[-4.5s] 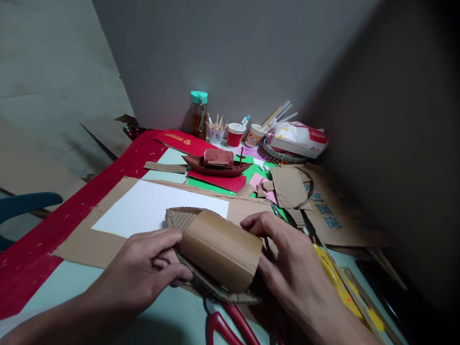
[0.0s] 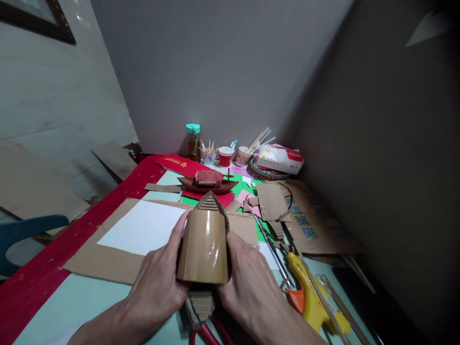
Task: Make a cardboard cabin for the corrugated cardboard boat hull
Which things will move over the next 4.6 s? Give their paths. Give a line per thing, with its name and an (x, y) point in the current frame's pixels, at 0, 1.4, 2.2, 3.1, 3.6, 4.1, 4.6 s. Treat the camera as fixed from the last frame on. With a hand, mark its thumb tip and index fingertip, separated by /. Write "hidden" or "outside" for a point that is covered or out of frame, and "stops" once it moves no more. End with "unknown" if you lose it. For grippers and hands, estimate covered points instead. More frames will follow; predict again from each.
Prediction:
glossy brown cardboard sheet: (204, 246) (213, 235) (214, 232) (215, 231) (214, 234) (218, 234) (217, 231)
corrugated cardboard boat hull: (202, 287) (209, 267) (212, 272) (213, 272) (214, 272) (212, 256) (196, 231)
left hand: (191, 259)/(188, 211) (191, 257)/(197, 217) (197, 255)/(197, 223) (197, 255)/(195, 222) (197, 256)/(195, 206) (192, 229)/(207, 209) (190, 234)/(203, 209)
right hand: (223, 266)/(218, 260) (234, 260)/(227, 216) (235, 258)/(226, 214) (235, 258)/(226, 214) (235, 262)/(226, 212) (239, 252)/(224, 215) (254, 238)/(237, 205)

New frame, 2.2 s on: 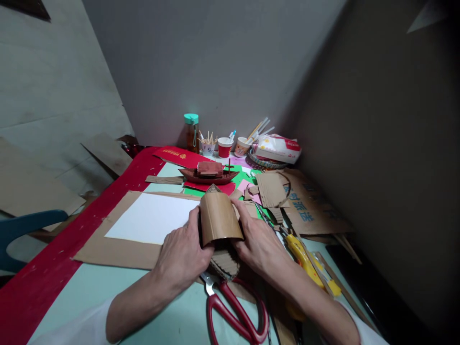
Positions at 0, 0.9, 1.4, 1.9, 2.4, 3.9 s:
corrugated cardboard boat hull: (223, 252) (222, 253) (223, 254) (224, 247) (213, 233) (232, 217)
left hand: (204, 240)/(202, 211) (204, 240)/(200, 210) (204, 240)/(200, 195) (199, 216)/(212, 197) (197, 221)/(210, 197) (201, 213)/(210, 196)
right hand: (239, 240)/(229, 202) (240, 240)/(229, 202) (240, 244)/(229, 200) (243, 235)/(227, 203) (258, 222)/(241, 191) (236, 217)/(238, 185)

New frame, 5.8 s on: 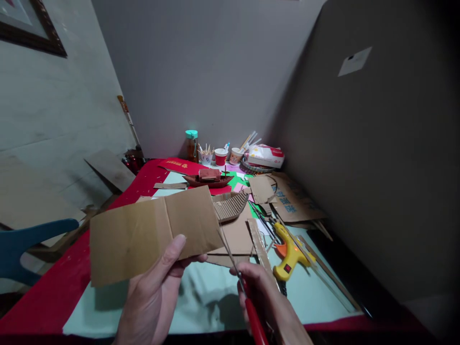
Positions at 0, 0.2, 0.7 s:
glossy brown cardboard sheet: (155, 234) (165, 241) (169, 240)
left hand: (184, 230)/(167, 209) (192, 239)/(181, 221) (193, 240)/(187, 222)
right hand: outside/(225, 269) outside/(226, 269) (232, 339)/(231, 272)

